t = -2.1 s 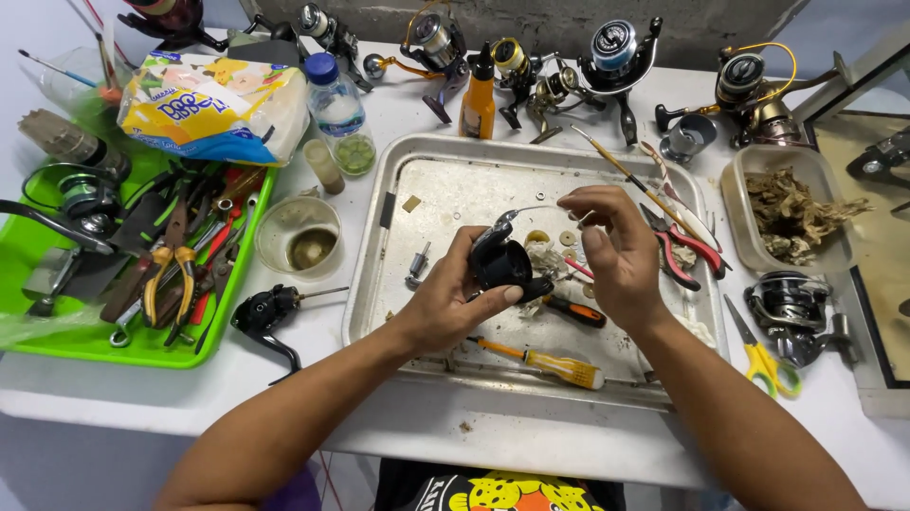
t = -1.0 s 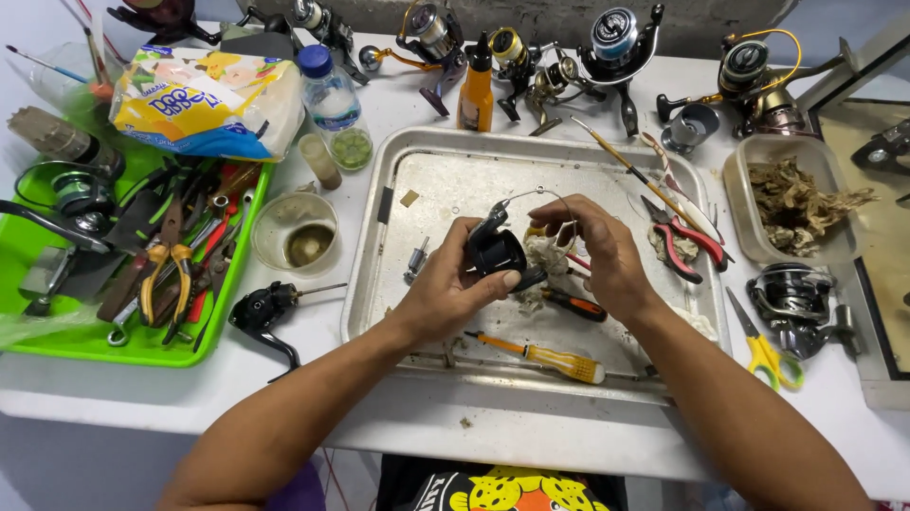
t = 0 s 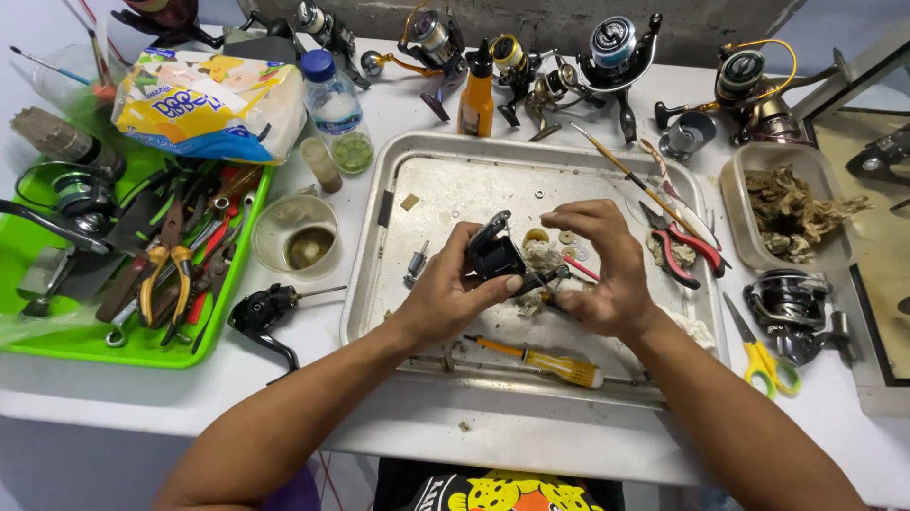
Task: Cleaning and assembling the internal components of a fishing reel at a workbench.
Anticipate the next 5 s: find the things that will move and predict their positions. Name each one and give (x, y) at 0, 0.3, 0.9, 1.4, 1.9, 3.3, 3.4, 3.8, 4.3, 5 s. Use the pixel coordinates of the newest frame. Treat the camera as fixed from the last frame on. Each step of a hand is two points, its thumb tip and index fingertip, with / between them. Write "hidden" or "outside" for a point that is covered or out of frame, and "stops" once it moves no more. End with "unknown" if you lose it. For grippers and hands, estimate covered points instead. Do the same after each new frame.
black reel rotor with wire bail: (496, 257) (499, 260) (494, 255) (504, 271) (502, 265) (506, 272) (510, 279) (513, 281) (493, 259) (499, 256)
left hand: (518, 287)/(500, 248) (515, 290)/(506, 250) (517, 281)/(498, 248) (522, 303)/(498, 248) (514, 292)/(492, 243) (516, 301)/(500, 250) (523, 307)/(509, 254) (523, 310)/(513, 259) (503, 279)/(489, 239) (500, 276)/(491, 239)
right hand: (560, 302)/(547, 219) (578, 231)/(548, 207) (536, 289)/(534, 232) (582, 241)/(541, 224) (541, 321)/(557, 231) (581, 261)/(576, 208) (579, 242)/(580, 198) (628, 254)/(575, 243) (547, 267)/(569, 204) (532, 291)/(554, 245)

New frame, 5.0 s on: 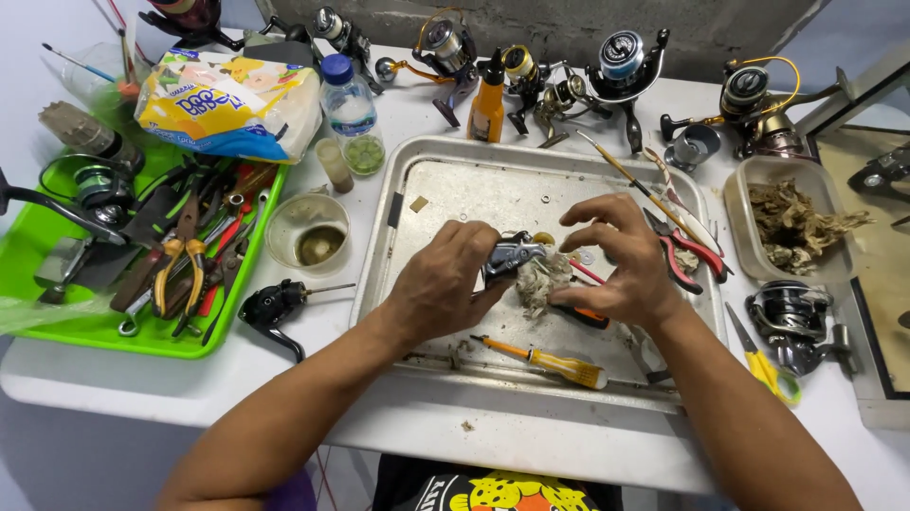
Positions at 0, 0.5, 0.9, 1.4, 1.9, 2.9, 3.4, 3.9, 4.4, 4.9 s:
black reel rotor with wire bail: (508, 258) (495, 252) (505, 278) (505, 269) (500, 262) (505, 265) (497, 281) (493, 268) (483, 261) (495, 283)
left hand: (507, 278)/(500, 241) (497, 273)/(490, 235) (506, 299)/(508, 257) (505, 288)/(501, 248) (501, 284)/(496, 243) (508, 287)/(499, 243) (506, 252)/(502, 257) (486, 234)/(506, 233) (480, 222)/(499, 218) (504, 246)/(516, 233)
right hand: (539, 294)/(562, 249) (548, 269)/(563, 224) (568, 254)/(544, 232) (588, 286)/(553, 235) (556, 264)/(556, 210) (584, 286)/(557, 228) (548, 311)/(518, 242) (563, 262)/(548, 232) (534, 266)/(538, 224) (559, 271)/(509, 240)

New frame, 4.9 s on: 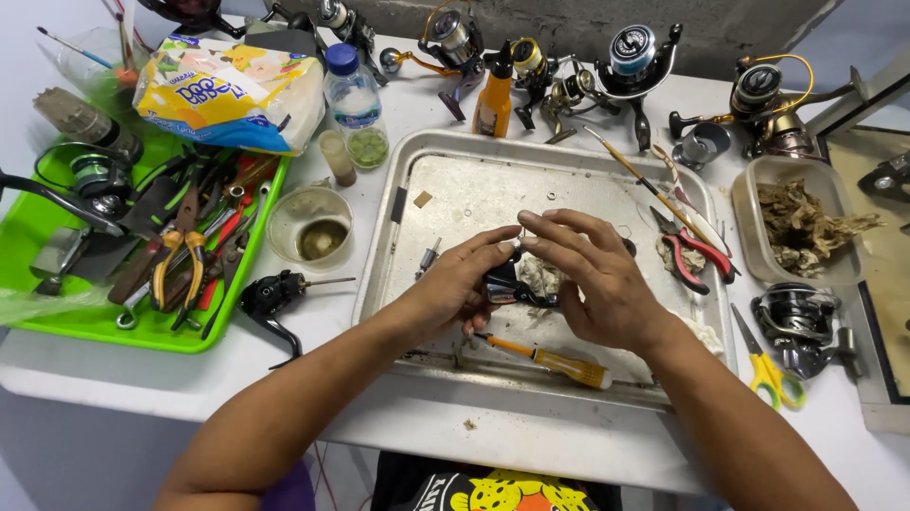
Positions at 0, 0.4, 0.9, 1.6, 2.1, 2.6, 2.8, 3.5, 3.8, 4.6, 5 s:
black reel rotor with wire bail: (500, 280) (487, 257) (498, 277) (484, 258) (496, 276) (485, 257) (483, 255) (484, 255) (494, 269) (507, 297) (505, 294)
crumpled stained rag: (537, 274) (537, 274) (537, 274) (537, 274) (537, 274) (537, 274) (537, 274) (543, 271) (575, 270) (515, 301) (527, 305)
left hand: (511, 243)/(522, 229) (483, 216)/(500, 208) (506, 239)/(518, 224) (478, 215)/(497, 203) (501, 240)/(513, 213) (480, 215)/(501, 196) (474, 215)/(494, 193) (476, 224)/(503, 211) (542, 314)/(515, 241) (489, 248)/(536, 259) (499, 294)/(517, 249)
right hand: (565, 269)/(516, 236) (549, 276)/(535, 248) (580, 258)/(555, 211) (537, 280)/(533, 231) (563, 275)/(535, 232) (539, 289)/(531, 246) (577, 246)/(605, 195) (550, 276)/(552, 263) (579, 274)/(579, 254) (519, 297)/(521, 295) (516, 307)/(533, 315)

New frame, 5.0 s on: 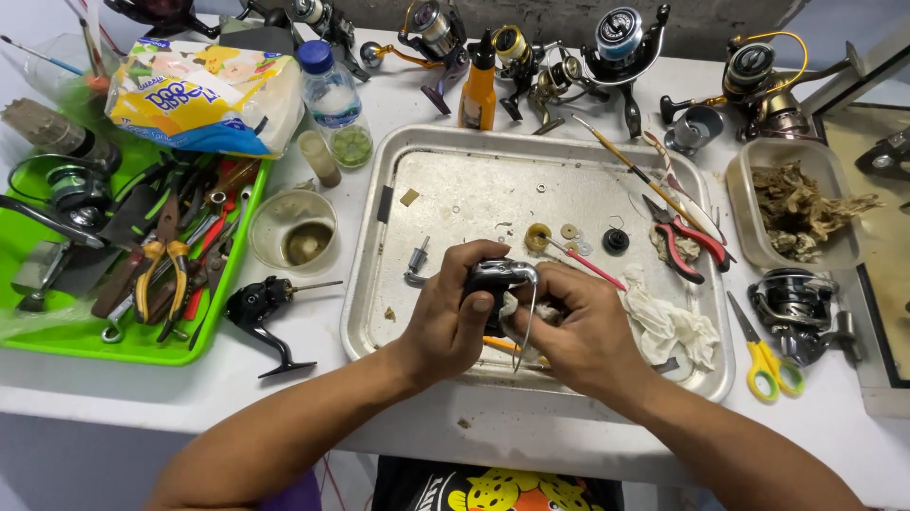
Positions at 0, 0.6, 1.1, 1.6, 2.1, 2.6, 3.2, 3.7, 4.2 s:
black reel rotor with wire bail: (492, 294) (476, 282) (473, 297) (483, 316) (491, 296) (495, 296) (486, 287) (486, 290) (481, 310)
crumpled stained rag: (513, 305) (542, 287) (544, 240) (541, 253) (492, 295) (499, 297) (509, 297) (506, 295) (551, 239)
left hand: (485, 295)/(503, 247) (450, 235)/(502, 224) (465, 246)/(534, 229) (481, 268)/(541, 292) (479, 233)/(525, 258) (473, 241)/(524, 268) (445, 239)/(508, 245) (469, 232)/(512, 256) (486, 246)/(529, 244)
right hand: (504, 306)/(521, 314) (535, 281)/(537, 274) (543, 242)/(551, 239) (550, 256)/(546, 249) (500, 297)/(490, 294) (502, 296)/(499, 298) (509, 306)/(505, 300) (522, 302)/(501, 301) (559, 252)/(556, 208)

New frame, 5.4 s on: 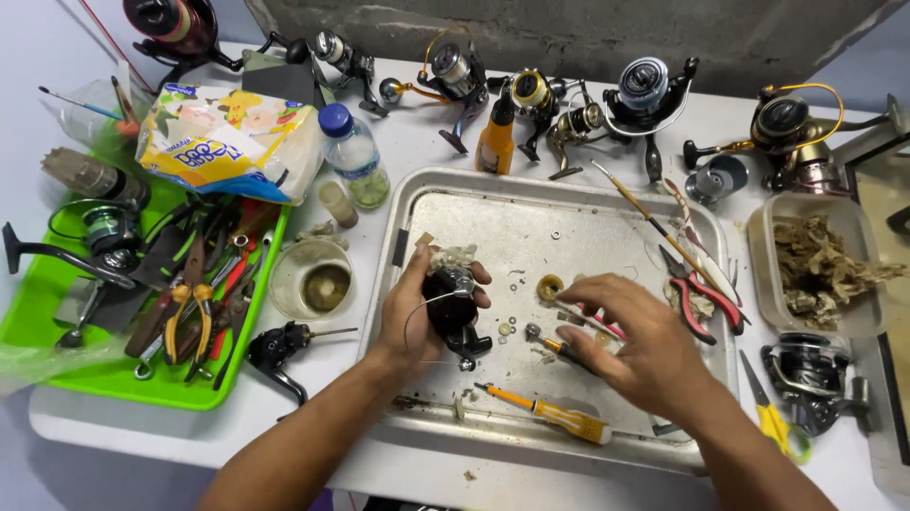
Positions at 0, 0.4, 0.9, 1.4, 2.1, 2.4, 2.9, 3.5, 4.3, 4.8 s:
black reel rotor with wire bail: (451, 308) (479, 317) (514, 306) (484, 244) (490, 234) (494, 233) (494, 233) (494, 233) (494, 233) (494, 248)
crumpled stained rag: (451, 260) (472, 257) (443, 294) (366, 325) (394, 304) (480, 391) (547, 395) (553, 423) stops
left hand: (423, 245)/(452, 266) (444, 270)/(481, 284) (464, 290)/(428, 265) (394, 257)/(401, 254) (435, 271)/(426, 242) (505, 350)/(503, 344) (507, 363)/(513, 334) (282, 366)/(268, 324) (294, 363)/(289, 320) (333, 358)/(337, 340)
right hand: (563, 334)/(562, 299) (488, 397)/(501, 357) (520, 362)/(528, 334) (490, 286)/(509, 278) (492, 269)/(509, 226) (512, 352)/(521, 334) (561, 371)/(576, 372) (563, 401)/(579, 344) (531, 300)/(539, 229) (505, 266)/(508, 183)

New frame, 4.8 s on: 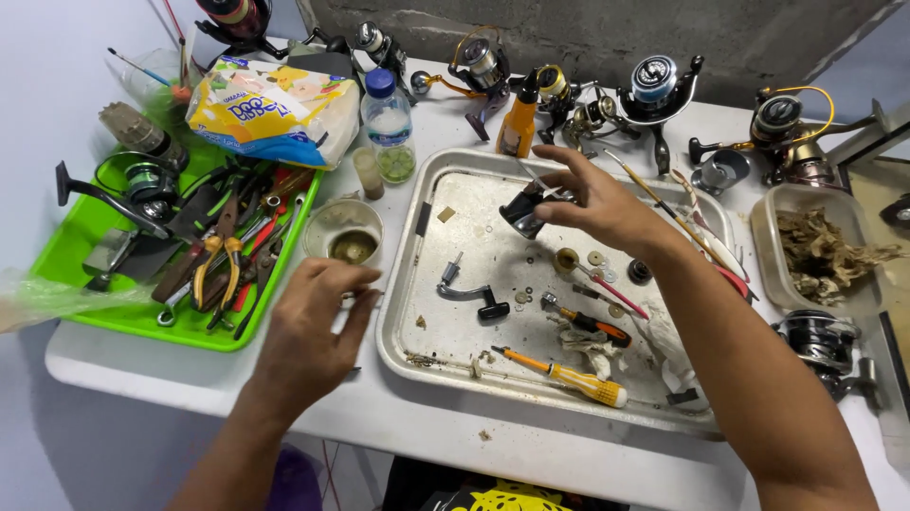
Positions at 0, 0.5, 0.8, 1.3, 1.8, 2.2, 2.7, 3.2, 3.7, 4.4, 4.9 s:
black reel rotor with wire bail: (523, 212) (581, 290) (568, 293) (556, 290) (540, 276) (544, 280) (544, 284) (511, 239) stops
small red-handled brush: (610, 288) (610, 288) (610, 288) (610, 288) (610, 288) (610, 288) (610, 288) (594, 278) (598, 277) (614, 231) (609, 239)
left hand: (373, 296)/(380, 272) (578, 329)/(583, 261) (571, 329)/(557, 232) (556, 331)/(558, 251) (533, 310)/(533, 240) (550, 323)/(536, 249) (557, 327)/(543, 255) (520, 274)/(500, 208) (515, 274)/(492, 201) stops
right hand: (540, 213)/(538, 149) (624, 232)/(546, 220) (598, 235)/(528, 233) (593, 233)/(520, 266) (600, 254)/(574, 274) (590, 279)/(588, 254) (569, 281)/(578, 255) (601, 305)/(598, 296) (608, 296)/(614, 290) (607, 237)/(596, 231) (594, 251)/(582, 246)

